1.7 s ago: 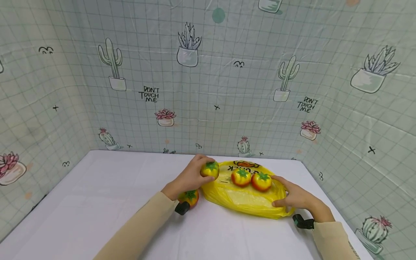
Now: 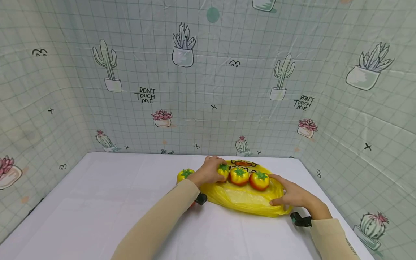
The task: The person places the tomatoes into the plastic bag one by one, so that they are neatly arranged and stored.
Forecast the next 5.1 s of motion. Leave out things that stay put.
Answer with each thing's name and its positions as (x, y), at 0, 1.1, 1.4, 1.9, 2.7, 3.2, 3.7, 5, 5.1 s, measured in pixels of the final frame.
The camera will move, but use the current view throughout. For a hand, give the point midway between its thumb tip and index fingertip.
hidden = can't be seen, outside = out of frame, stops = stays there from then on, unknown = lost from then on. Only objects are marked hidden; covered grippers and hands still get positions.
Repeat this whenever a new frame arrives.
left hand: (228, 171) (227, 171) (226, 171) (224, 177) (210, 186) (199, 187) (194, 190) (192, 194) (192, 193)

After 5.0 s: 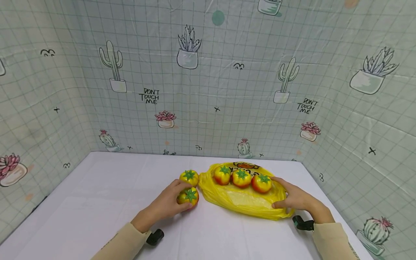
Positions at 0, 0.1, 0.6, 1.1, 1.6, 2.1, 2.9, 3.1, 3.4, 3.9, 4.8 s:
yellow-red toy tomato: (189, 197) (189, 197) (191, 197) (200, 194) (216, 192) (230, 193) (248, 192) (251, 192) (255, 192) (257, 192) (255, 196)
left hand: (195, 195) (195, 194) (195, 194) (205, 192) (221, 190) (235, 191) (252, 189) (256, 188) (260, 187) (262, 189) (260, 192)

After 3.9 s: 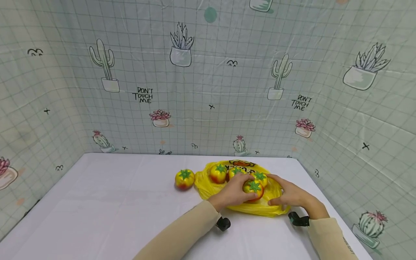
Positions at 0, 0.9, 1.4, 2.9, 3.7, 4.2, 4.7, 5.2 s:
left hand: (257, 186) (255, 189) (254, 189) (226, 191) (204, 180) (195, 176) (191, 176) (190, 176)

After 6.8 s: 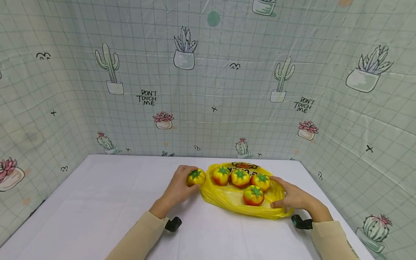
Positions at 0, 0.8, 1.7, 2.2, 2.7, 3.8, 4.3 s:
yellow-red toy tomato: (196, 178) (213, 183) (232, 186) (234, 189) stops
left hand: (201, 177) (218, 180) (236, 183) (237, 185) (237, 186) stops

